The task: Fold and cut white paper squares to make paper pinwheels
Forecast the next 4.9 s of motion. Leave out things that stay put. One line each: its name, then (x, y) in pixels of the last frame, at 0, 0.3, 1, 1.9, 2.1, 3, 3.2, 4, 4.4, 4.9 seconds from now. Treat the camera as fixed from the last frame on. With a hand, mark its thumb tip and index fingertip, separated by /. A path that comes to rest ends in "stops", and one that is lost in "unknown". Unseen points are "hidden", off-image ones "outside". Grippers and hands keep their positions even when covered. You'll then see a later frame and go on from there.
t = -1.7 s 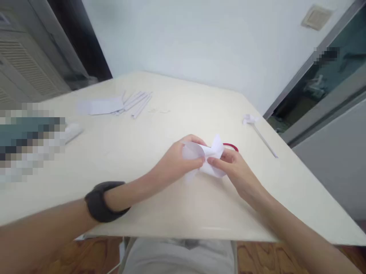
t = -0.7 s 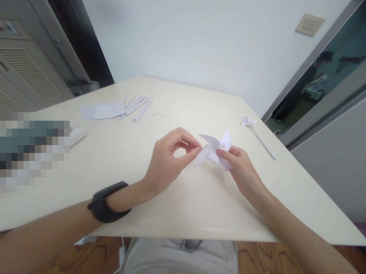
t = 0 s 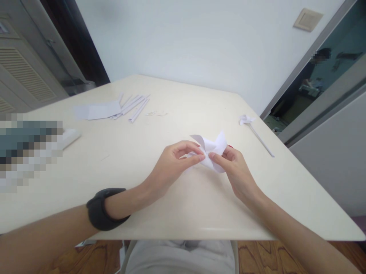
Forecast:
left hand: (205, 155)/(203, 156) (203, 153)/(206, 153) (204, 154)/(196, 148) (204, 149)/(212, 161) (204, 150)/(211, 162) (209, 155)/(213, 160) (211, 156)/(218, 162) (210, 158)/(212, 162) (208, 158)/(212, 148) (209, 158)/(208, 156)

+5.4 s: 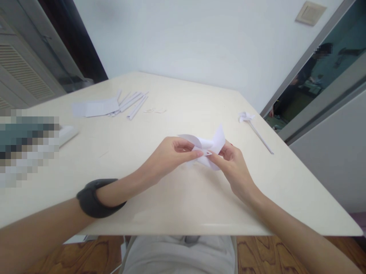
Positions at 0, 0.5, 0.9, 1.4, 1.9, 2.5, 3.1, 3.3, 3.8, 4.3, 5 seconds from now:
left hand: (204, 153)/(205, 153) (209, 161)/(207, 154) (212, 160)/(206, 156) (213, 161)/(207, 158) (208, 159)/(210, 149) (206, 154)/(209, 149) (211, 160)/(209, 151) (208, 160)/(212, 155) (197, 148)/(205, 157) (198, 150)/(208, 143) (207, 155)/(211, 153)
right hand: (206, 150)/(205, 148) (205, 151)/(205, 150) (204, 156)/(202, 150) (202, 157)/(203, 155) (205, 155)/(203, 149) (205, 153)/(202, 147) (208, 150)/(206, 147) (208, 152)/(206, 148) (208, 152)/(205, 150) (209, 150)/(207, 146) (210, 150)/(208, 146)

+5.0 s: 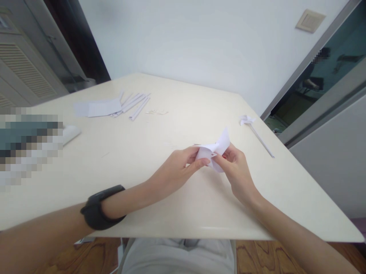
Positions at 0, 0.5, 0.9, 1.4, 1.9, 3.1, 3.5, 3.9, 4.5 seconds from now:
white paper pinwheel head: (213, 151) (212, 152) (210, 153) (209, 152) (208, 153) (207, 155) (205, 154) (193, 148) (188, 152)
left hand: (209, 158)/(213, 157) (210, 159)/(216, 154) (208, 162)/(210, 153) (209, 161)/(209, 155) (209, 158)/(210, 154) (206, 158)/(207, 154) (203, 155)/(208, 152) (193, 147)/(195, 148) (192, 148)/(192, 151)
right hand: (212, 153)/(210, 149) (211, 153)/(209, 148) (209, 154)/(207, 150) (208, 156)/(205, 151) (207, 156)/(204, 150) (209, 157)/(206, 153) (205, 155)/(203, 154) (202, 128)/(201, 129) (163, 114)/(165, 111)

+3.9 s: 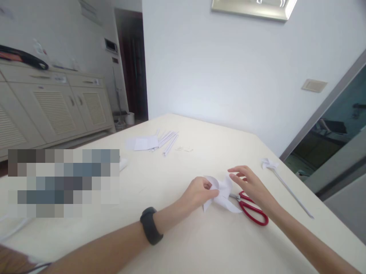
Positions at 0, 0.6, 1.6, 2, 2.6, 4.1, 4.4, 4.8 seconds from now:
white paper pinwheel head: (221, 193) (215, 197) (219, 234) (220, 236) (219, 236) (220, 234) (221, 231) (229, 210)
small thin pin: hidden (192, 151) (225, 220) (223, 231) (220, 229) (224, 230) (224, 232) (230, 209)
left hand: (221, 193)/(223, 193) (220, 193)/(218, 194) (220, 235)/(213, 233) (219, 234)/(214, 234) (219, 234)/(216, 231) (220, 233)/(217, 228) (221, 232)/(217, 225) (233, 210)/(233, 215)
right hand: (229, 173)/(227, 173) (190, 152)/(191, 149) (234, 224)/(226, 226) (230, 229)/(223, 236) (232, 229)/(224, 239) (229, 233)/(225, 233) (230, 231)/(229, 238) (236, 211)/(234, 213)

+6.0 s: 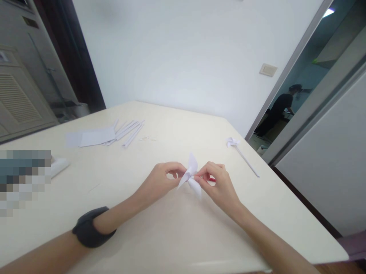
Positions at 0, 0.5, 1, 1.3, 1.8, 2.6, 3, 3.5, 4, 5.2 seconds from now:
white paper pinwheel head: (190, 176) (196, 178) (201, 170) (201, 170) (200, 171) (199, 176) (199, 178) (197, 181) (200, 174) (204, 180)
rolled white paper stick: (133, 135) (133, 135) (133, 135) (136, 134) (135, 132) (179, 233) (180, 234) (174, 239) (181, 233) (180, 235)
left hand: (187, 177)/(191, 180) (190, 182)/(190, 174) (135, 146)/(133, 140) (129, 146)/(126, 142) (113, 127)/(111, 124) (188, 178)/(188, 173) (189, 176)/(188, 173) (191, 178)/(188, 176) (191, 179)/(193, 171) (195, 186)/(197, 180)
right hand: (197, 177)/(197, 181) (199, 174)/(198, 178) (206, 171)/(205, 173) (205, 170)/(204, 172) (205, 171)/(204, 173) (201, 177)/(205, 178) (200, 175)/(206, 178) (198, 177)/(204, 181) (200, 172)/(205, 175) (199, 177)/(196, 178)

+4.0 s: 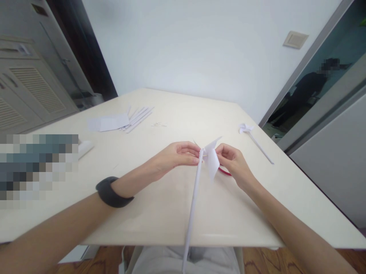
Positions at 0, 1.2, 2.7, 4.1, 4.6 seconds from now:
white paper pinwheel head: (211, 158) (212, 163) (204, 144) (226, 128) (238, 124)
rolled white paper stick: (193, 209) (187, 209) hidden (241, 141) (248, 140)
left hand: (202, 161)/(203, 154) (206, 167)/(208, 162) (206, 156)/(210, 164) (190, 154)/(191, 157) (192, 154)/(193, 157)
right hand: (210, 156)/(215, 159) (210, 160)/(207, 160) (221, 144)/(215, 150) (241, 150)/(243, 146) (247, 149)/(249, 146)

